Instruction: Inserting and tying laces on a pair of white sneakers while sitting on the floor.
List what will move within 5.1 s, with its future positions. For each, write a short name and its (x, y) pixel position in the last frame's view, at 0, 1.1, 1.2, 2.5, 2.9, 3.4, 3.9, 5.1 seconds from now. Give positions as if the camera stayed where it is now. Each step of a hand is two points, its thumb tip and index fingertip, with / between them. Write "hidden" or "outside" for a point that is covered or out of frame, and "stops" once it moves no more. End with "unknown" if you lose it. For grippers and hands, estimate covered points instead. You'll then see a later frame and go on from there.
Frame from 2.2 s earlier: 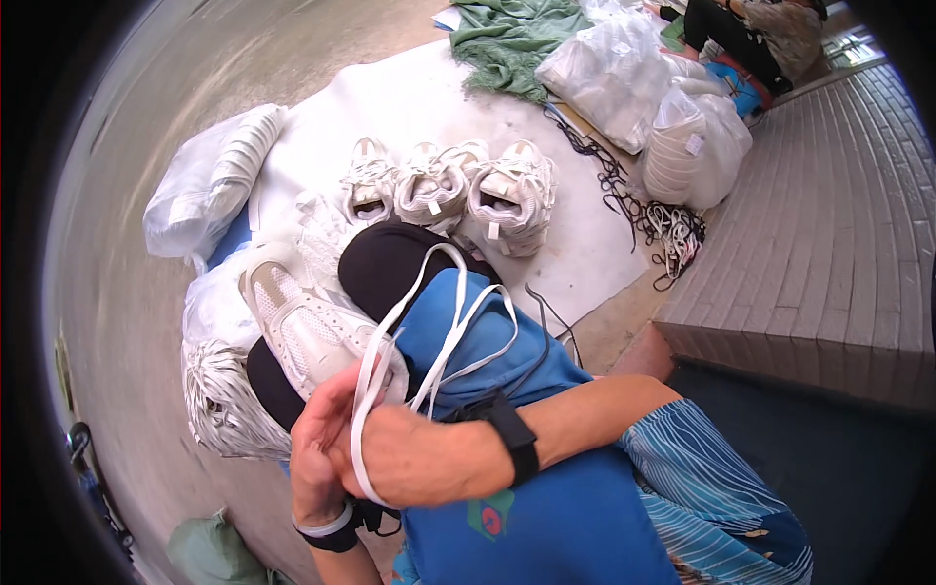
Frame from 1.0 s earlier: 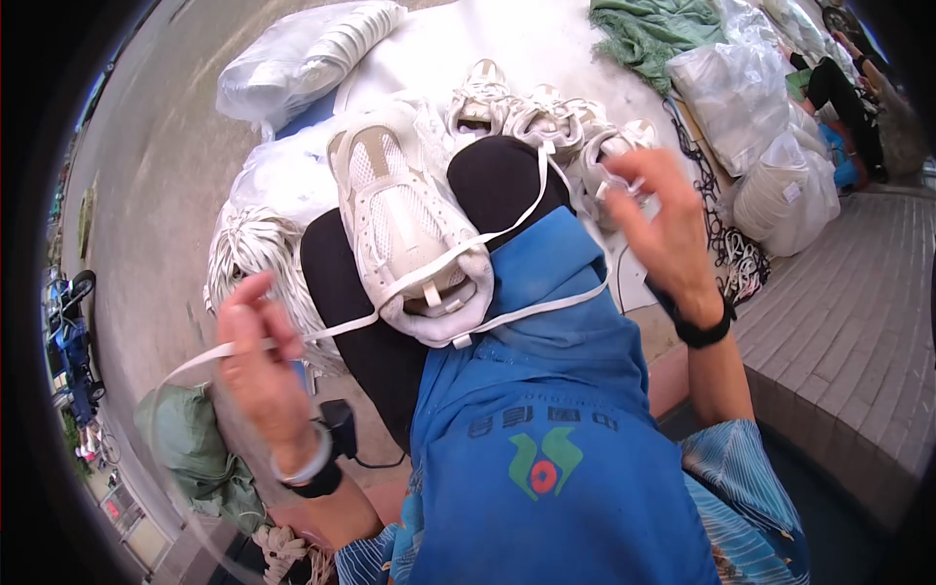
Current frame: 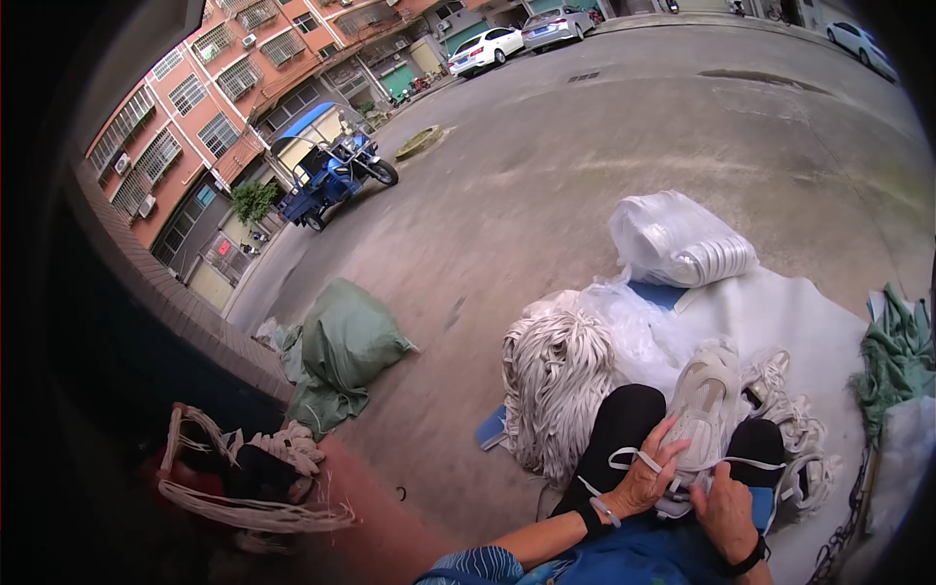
white and beige mesh sneaker: (698, 424) (698, 445) stops
flat white shoelace: (658, 465) (688, 470) (689, 470) (690, 466) (674, 469) (677, 469) (679, 469) (642, 521)
left hand: (672, 461)/(685, 439) (649, 476)/(660, 488) (648, 476)/(660, 494) (597, 496)/(602, 507) (593, 475)/(591, 461) (619, 472)/(618, 464) (609, 459)/(608, 457) (388, 392)/(391, 407)
right hand: (694, 493)/(716, 477) (722, 502)/(731, 486) (725, 501)/(733, 486) (750, 523)/(748, 515) (729, 484)/(747, 472) (727, 476)/(734, 471) (730, 489)/(727, 482) (812, 520)/(804, 521)

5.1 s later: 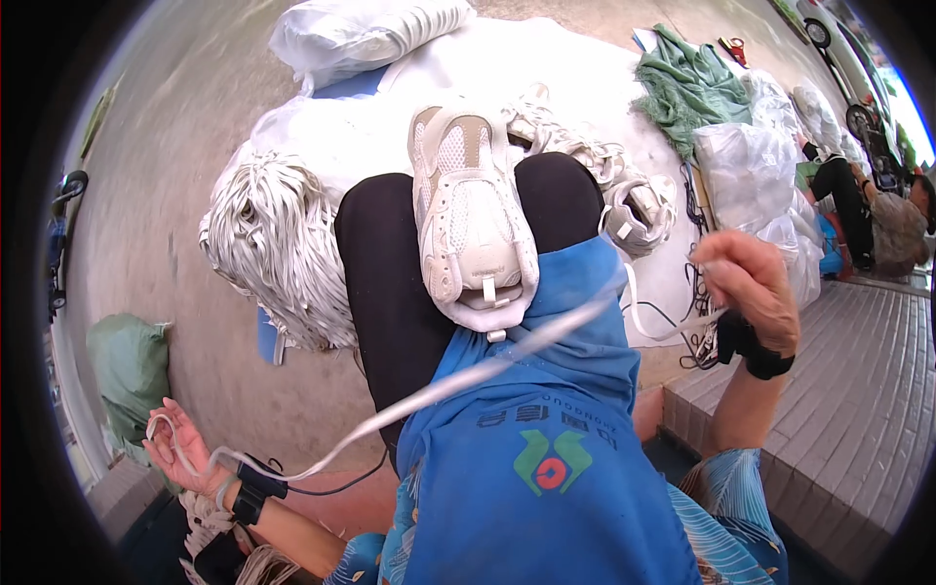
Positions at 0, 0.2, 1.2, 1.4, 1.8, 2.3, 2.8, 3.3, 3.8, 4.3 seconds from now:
white and beige mesh sneaker: (475, 227) (475, 227) (455, 222) (450, 224) (449, 224) (458, 221) (457, 223) (456, 226) (459, 226) (463, 221)
flat white shoelace: (461, 380) (439, 331) (446, 195) (439, 196) (440, 200) (455, 195) (456, 195) (454, 196) (465, 192) (434, 330)
left hand: (145, 430)/(159, 444) (152, 413)/(168, 423) (429, 248)/(405, 235) (424, 255)/(401, 242) (433, 256)/(407, 240) (401, 254)/(394, 235) (445, 210)/(433, 213) (445, 210)/(431, 213) (448, 208)/(440, 199) (372, 210)/(381, 196)
right hand: (716, 270)/(702, 273) (648, 233)/(622, 212) (488, 198)/(486, 194) (480, 200)/(483, 193) (477, 197)/(490, 200) (490, 202)/(505, 206) (487, 198)/(490, 199) (482, 189)/(480, 183) (489, 194)/(489, 178) (443, 255)/(445, 256)

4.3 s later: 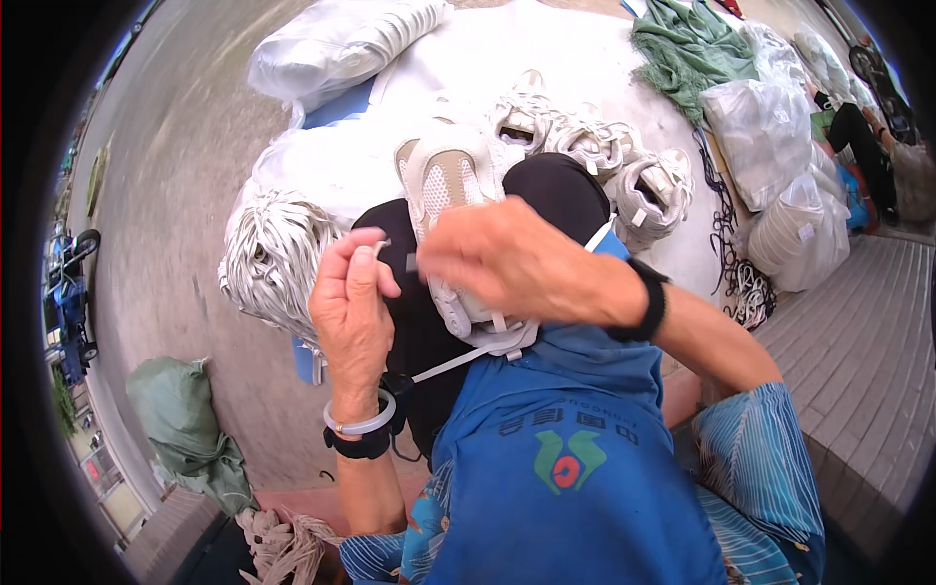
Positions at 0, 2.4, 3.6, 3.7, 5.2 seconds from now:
flat white shoelace: (446, 366) (372, 292) (599, 429) (602, 392) (469, 221)
right hand: (441, 297)/(445, 296) (557, 160)/(533, 171) (932, 300)/(934, 297) (933, 312)/(934, 310) (549, 187)/(558, 181)

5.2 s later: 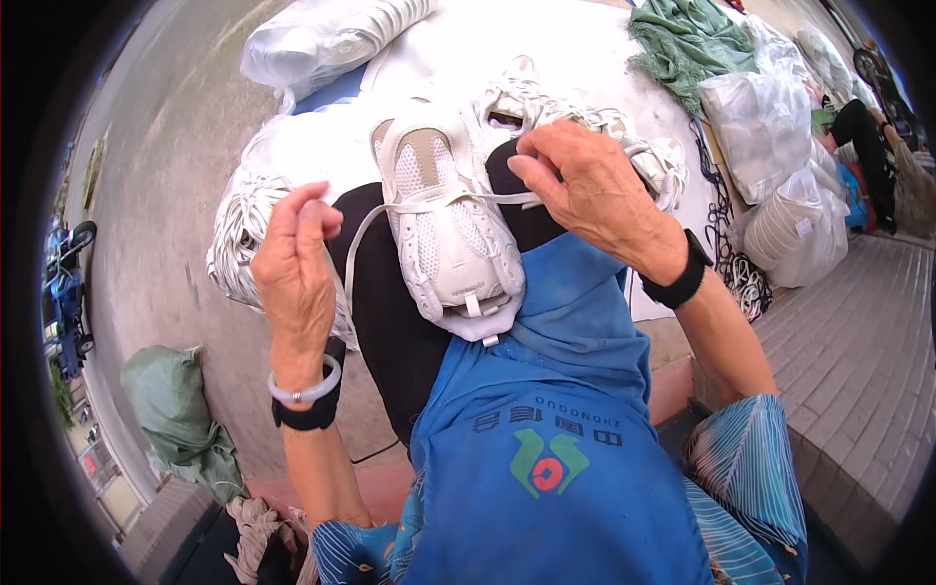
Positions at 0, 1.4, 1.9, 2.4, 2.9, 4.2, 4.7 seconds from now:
white and beige mesh sneaker: (449, 227) (448, 233) (448, 229) (451, 231) (449, 225) (469, 221) (465, 222)
flat white shoelace: (439, 202) (434, 198) (433, 201) (435, 197) (440, 198) (459, 188) (456, 200)
left hand: (330, 209)/(335, 189) (388, 207)/(384, 210) (395, 205)/(388, 201) (409, 197)/(397, 209) (423, 215)/(398, 202) (465, 205)/(436, 208) (466, 222)/(445, 223)
right hand: (523, 166)/(533, 161) (487, 184)/(489, 185) (479, 186)/(481, 184) (468, 180)/(479, 183) (495, 246)/(495, 192) (512, 220)/(506, 192) (510, 234)/(497, 206)

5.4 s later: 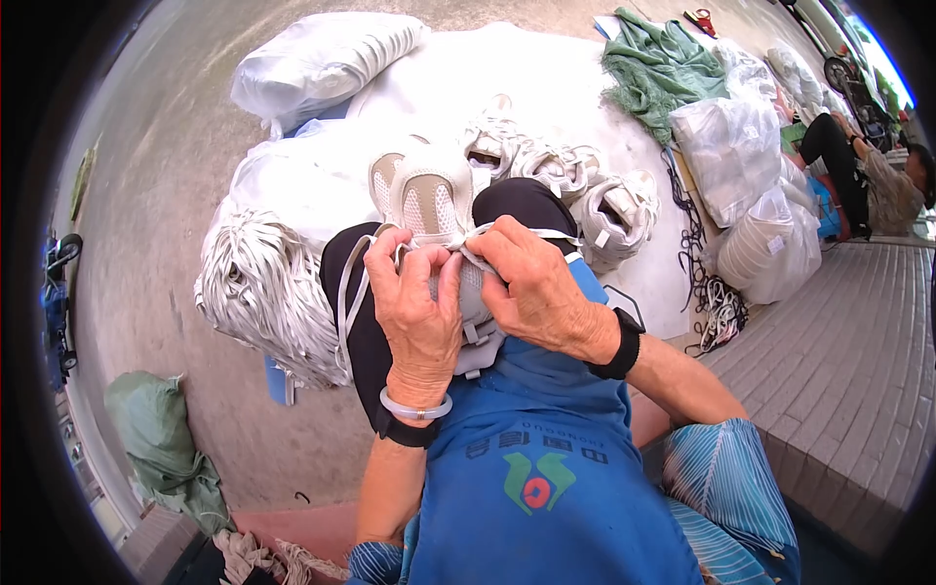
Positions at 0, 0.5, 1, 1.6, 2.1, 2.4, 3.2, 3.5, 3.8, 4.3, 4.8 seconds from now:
white and beige mesh sneaker: (446, 256) (432, 256) (425, 249) (423, 262) (420, 264) (426, 267) (437, 269) (431, 263) (431, 263) (431, 263) (435, 250)
flat white shoelace: (442, 243) (419, 237) (451, 236) (456, 235) (447, 233) (430, 239) (403, 252) (522, 254) (577, 318) (503, 359) (456, 330)
left hand: (455, 262)/(437, 252) (422, 275)/(403, 247) (409, 281)/(395, 234) (393, 272)/(398, 232) (388, 267)/(401, 242) (398, 270)/(389, 241) (416, 256)/(405, 235) (406, 296)/(399, 288) (461, 233)/(518, 242) (597, 480)/(592, 492) (397, 260)/(389, 254)
right hand: (496, 278)/(481, 251) (458, 272)/(453, 255) (449, 341)/(446, 330) (423, 269)/(443, 259) (421, 263)/(439, 260) (445, 313)/(469, 308) (416, 245)/(455, 290) (918, 369)/(907, 391) unknown

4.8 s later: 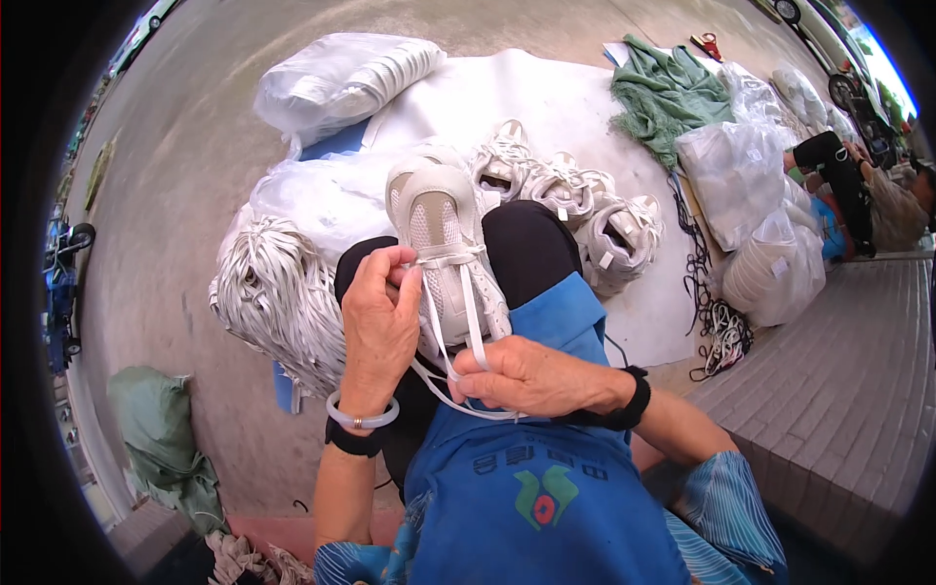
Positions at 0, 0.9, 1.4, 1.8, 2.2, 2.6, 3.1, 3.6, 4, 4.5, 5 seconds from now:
flat white shoelace: (465, 336) (473, 341) (443, 363) (433, 335) (428, 316) (430, 300) (441, 299) (413, 316) (391, 276) (430, 406) (479, 352)
left hand: (413, 269)/(406, 263) (408, 258)/(410, 258) (444, 291)/(466, 306) (432, 307)/(452, 320) (417, 318)/(417, 291) (419, 316)/(425, 319) (447, 333)/(440, 338) (381, 346)/(390, 374) (261, 310)/(282, 353) (221, 331)/(233, 375) (529, 471)/(518, 503)
right hand: (464, 385)/(469, 400) (482, 407)/(481, 420) (463, 466)/(468, 448) (487, 263)/(481, 252) (477, 259)/(479, 249) (487, 245)/(471, 234) (481, 251)/(488, 241) (486, 265)/(490, 257) (574, 238)/(564, 256) (643, 319)/(638, 334) (463, 313)/(433, 327)

